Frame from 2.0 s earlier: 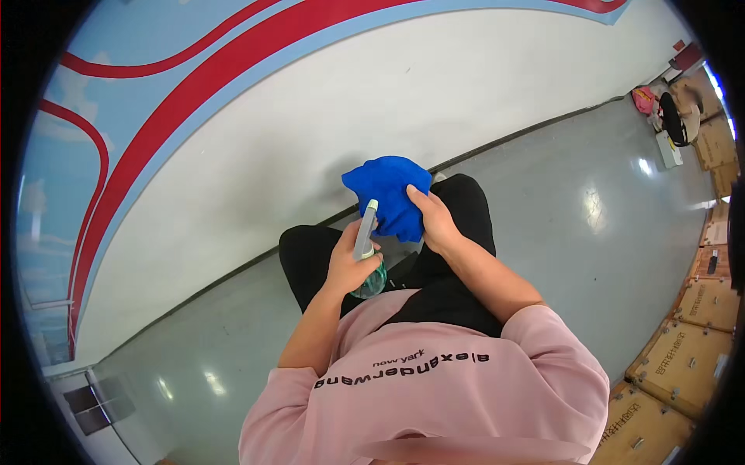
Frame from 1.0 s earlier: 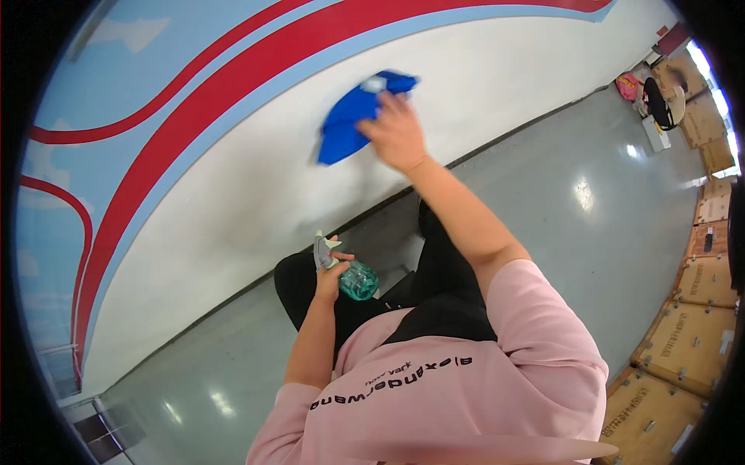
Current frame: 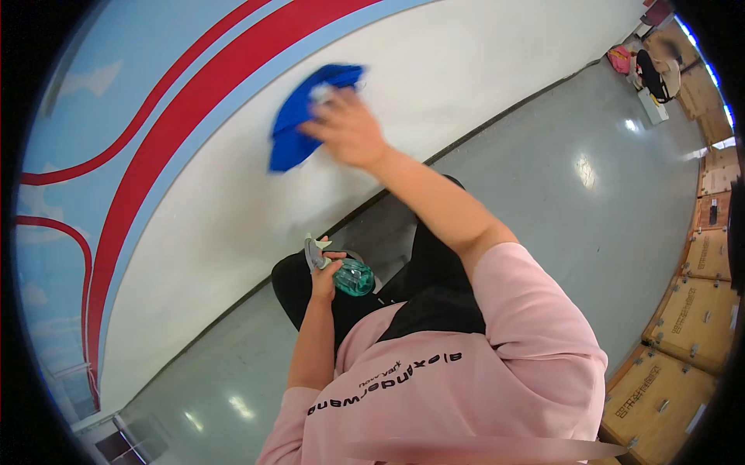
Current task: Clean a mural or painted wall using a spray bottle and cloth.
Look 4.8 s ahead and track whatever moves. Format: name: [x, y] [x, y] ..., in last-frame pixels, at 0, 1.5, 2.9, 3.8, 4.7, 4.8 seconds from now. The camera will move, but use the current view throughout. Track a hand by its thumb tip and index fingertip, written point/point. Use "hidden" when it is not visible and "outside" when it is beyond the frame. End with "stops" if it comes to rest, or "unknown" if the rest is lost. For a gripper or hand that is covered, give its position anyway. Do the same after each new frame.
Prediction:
blue cloth: [306, 113] [322, 159] [399, 223] [389, 272] stops
green spray bottle: [345, 271] [347, 271] [345, 269] [366, 295] [372, 303] [372, 302]
left hand: [336, 263]/[323, 239] [339, 262]/[328, 239] [339, 260]/[327, 236] [370, 304]/[378, 264] [372, 307]/[373, 266] [372, 306]/[370, 263]
right hand: [322, 134]/[301, 127] [308, 178]/[321, 148] [406, 251]/[400, 235] [386, 278]/[383, 262] [456, 307]/[446, 269] [445, 303]/[435, 258]

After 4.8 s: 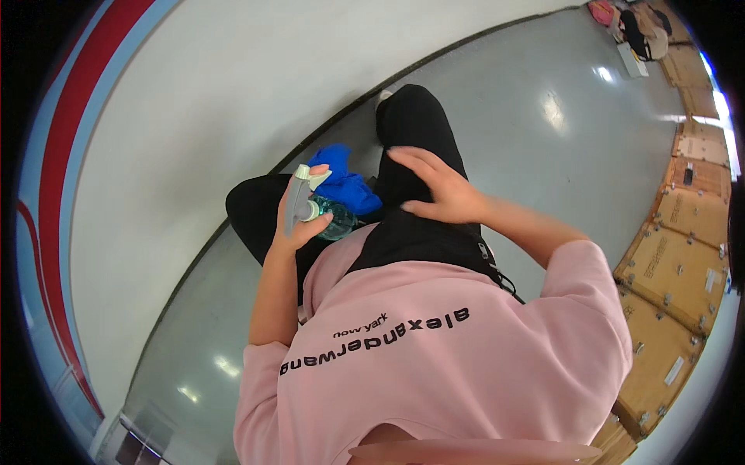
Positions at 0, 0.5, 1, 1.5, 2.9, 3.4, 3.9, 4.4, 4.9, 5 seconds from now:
blue cloth: [342, 181] [323, 110] [314, 117] [282, 135] [309, 110] [262, 147] [249, 163] [228, 110] [255, 107] [266, 50]
green spray bottle: [326, 213] [298, 200] [305, 193] [301, 201] [303, 189] stops
left hand: [327, 218]/[321, 170] [296, 194]/[268, 160] [299, 189]/[277, 164] [295, 194]/[274, 171] [297, 184]/[274, 159] [291, 182]/[268, 165] stops
right hand: [405, 209]/[390, 159] [322, 109]/[317, 104] [307, 117]/[310, 118] [289, 115]/[283, 121] [294, 103]/[304, 110] [250, 140]/[257, 144] [243, 155]/[249, 153] [227, 80]/[228, 88] [262, 99]/[267, 87] [251, 75]/[258, 55]

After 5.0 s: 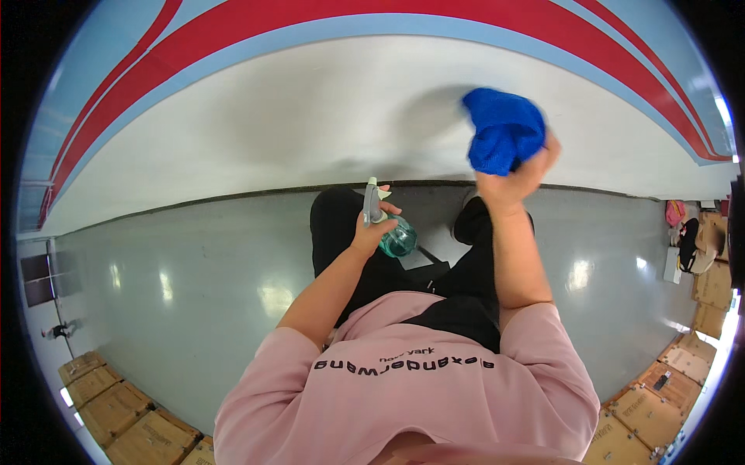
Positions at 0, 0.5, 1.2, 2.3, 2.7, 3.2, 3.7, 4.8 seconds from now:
blue cloth: [504, 130] [422, 151] [436, 73] [415, 84] [519, 120] [540, 104] [459, 160] [476, 152]
right hand: [472, 133]/[496, 128] [427, 161]/[413, 149] [442, 96]/[426, 83] [421, 104]/[397, 98] [502, 132]/[508, 120] [527, 117]/[537, 104] [459, 166]/[454, 161] [484, 143]/[490, 143]

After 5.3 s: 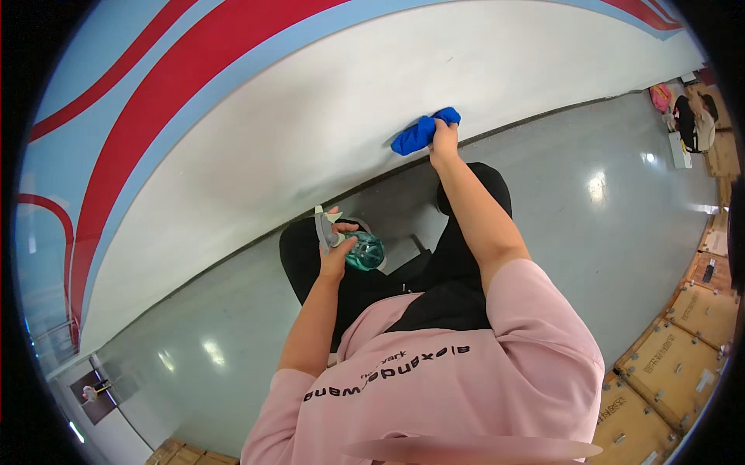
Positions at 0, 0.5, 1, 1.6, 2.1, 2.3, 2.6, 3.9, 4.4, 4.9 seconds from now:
blue cloth: [423, 131] [371, 154] [368, 148] [384, 155] [362, 152] [414, 144] [356, 154] [394, 143] [392, 129] [427, 126]
green spray bottle: [355, 245] [355, 244] [352, 245] [360, 240] [354, 246] [374, 235] [356, 244] stops
right hand: [429, 120]/[434, 113] [363, 150]/[360, 144] [377, 128]/[376, 126] [392, 138]/[393, 135] [372, 134]/[371, 131] [398, 135]/[397, 134] [367, 137]/[363, 135] [402, 122]/[400, 123] [400, 106]/[399, 106] [427, 113]/[432, 109]

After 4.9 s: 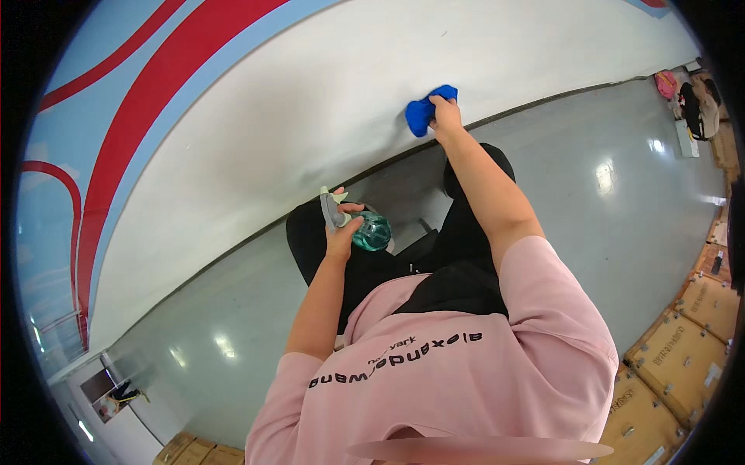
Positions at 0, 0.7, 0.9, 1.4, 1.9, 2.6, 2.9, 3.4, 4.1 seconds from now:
blue cloth: [427, 109] [359, 122] [335, 111] [362, 128] [301, 143] [327, 61] [351, 130] [178, 169] [315, 68]
right hand: [426, 96]/[431, 93] [349, 116]/[354, 119] [337, 98]/[344, 106] [351, 123]/[357, 124] [295, 142]/[302, 144] [317, 85]/[316, 76] [345, 145]/[332, 141] [189, 162]/[165, 178] [327, 81]/[284, 87]

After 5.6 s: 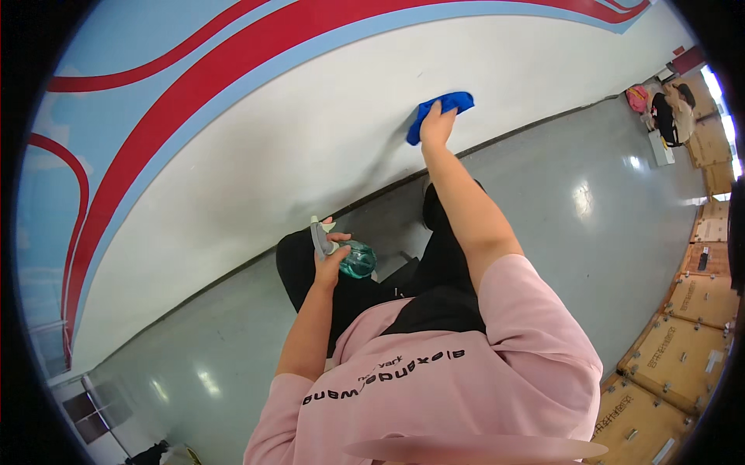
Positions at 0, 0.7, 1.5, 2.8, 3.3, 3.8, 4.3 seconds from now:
blue cloth: [438, 114] [453, 113] [475, 92] [427, 106] [450, 100] [421, 108] [473, 52]
right hand: [435, 100]/[451, 100] [449, 97]/[445, 97] [469, 82]/[477, 80] [418, 107]/[428, 97] [444, 93]/[454, 92] [415, 106]/[422, 107] [460, 49]/[474, 49]

